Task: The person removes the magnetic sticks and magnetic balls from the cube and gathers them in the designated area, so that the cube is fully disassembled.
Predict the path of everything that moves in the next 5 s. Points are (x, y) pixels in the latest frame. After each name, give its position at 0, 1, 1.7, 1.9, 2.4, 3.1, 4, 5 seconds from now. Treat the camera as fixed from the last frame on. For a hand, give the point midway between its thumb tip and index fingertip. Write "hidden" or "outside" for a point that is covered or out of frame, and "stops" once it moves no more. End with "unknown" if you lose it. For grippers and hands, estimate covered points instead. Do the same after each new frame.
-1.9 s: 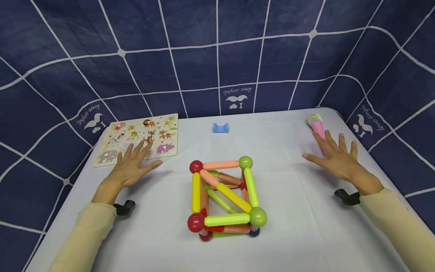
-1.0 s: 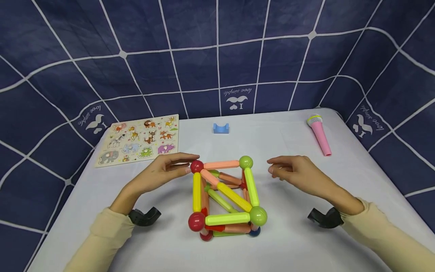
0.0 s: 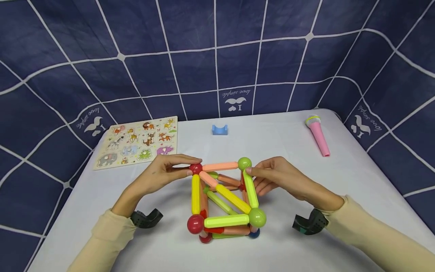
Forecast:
long lime green magnetic stick: (250, 189) (251, 189) (258, 187) (257, 186) (259, 182) (272, 152) (266, 149) (267, 149)
right hand: (246, 178) (245, 180) (256, 195) (255, 200) (255, 192) (280, 155) (274, 147) (250, 220)

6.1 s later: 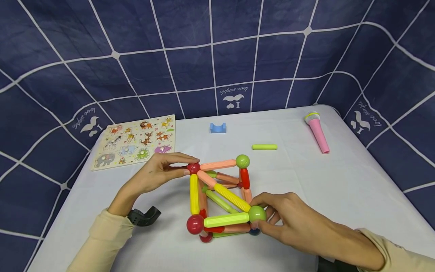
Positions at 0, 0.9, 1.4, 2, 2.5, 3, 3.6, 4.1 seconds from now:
green magnetic ball: (257, 215) (259, 214) (263, 207) (271, 171) (282, 147) (276, 140) stops
right hand: (248, 222) (252, 219) (256, 215) (268, 175) (282, 146) (275, 139) (264, 134) (208, 230)

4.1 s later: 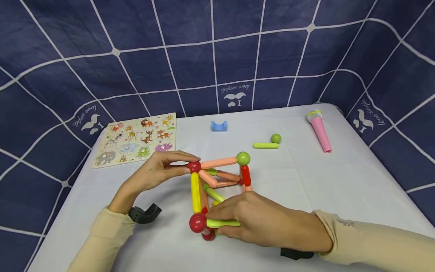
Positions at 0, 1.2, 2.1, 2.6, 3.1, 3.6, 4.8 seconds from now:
long lime green magnetic stick: (225, 223) (216, 220) (262, 158) (257, 156) (257, 156) (263, 156) (263, 156)
right hand: (208, 230) (211, 225) (260, 161) (255, 157) (255, 155) (265, 179) (254, 228)

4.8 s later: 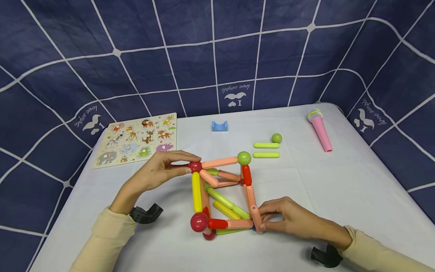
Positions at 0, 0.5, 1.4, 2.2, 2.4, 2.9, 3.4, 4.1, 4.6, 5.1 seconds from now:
long peach magnetic stick: (257, 219) (270, 195) (264, 149) stops
short peach magnetic stick: (209, 178) (209, 178) (209, 178) (209, 178) (209, 178) (209, 178) (229, 177) (267, 161) stops
right hand: (256, 227) (268, 199) (266, 148) (239, 153) (218, 179) (203, 182) (230, 181) (266, 165) (263, 179) (258, 218)

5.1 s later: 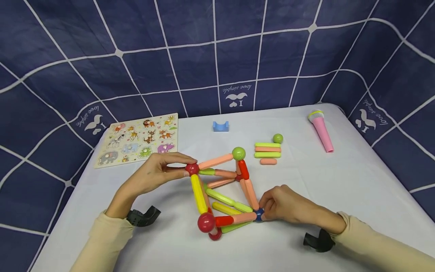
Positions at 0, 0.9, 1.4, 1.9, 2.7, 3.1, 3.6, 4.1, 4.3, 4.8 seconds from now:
red magnetic ball: (206, 222) (206, 222) (206, 222) (206, 222) (258, 206) (258, 206) (258, 207) (260, 204) (260, 202) (270, 161)
long yellow magnetic stick: (199, 194) (199, 194) (199, 194) (244, 208) stops
left hand: (188, 172) (191, 224) (213, 219) (249, 209) (255, 203) (253, 204) stops
right hand: (259, 218) (247, 175) (260, 186) (257, 202) (251, 212) (252, 212) (253, 212) (255, 210) (255, 206) (264, 163)

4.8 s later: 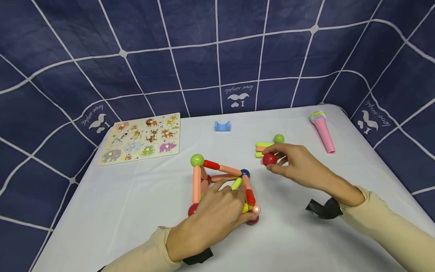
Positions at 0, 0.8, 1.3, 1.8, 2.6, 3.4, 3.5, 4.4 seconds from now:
red magnetic ball: (269, 160) (265, 136) (260, 136) stops
long yellow magnetic stick: (245, 208) (227, 209) (227, 209) (224, 208) (228, 193) (262, 168) (262, 168) (268, 164)
left hand: (250, 202) (211, 207) (199, 215) (198, 218) stops
right hand: (264, 162) (263, 134) (263, 134) (214, 206) (231, 198) (264, 171) (264, 171) (247, 199)

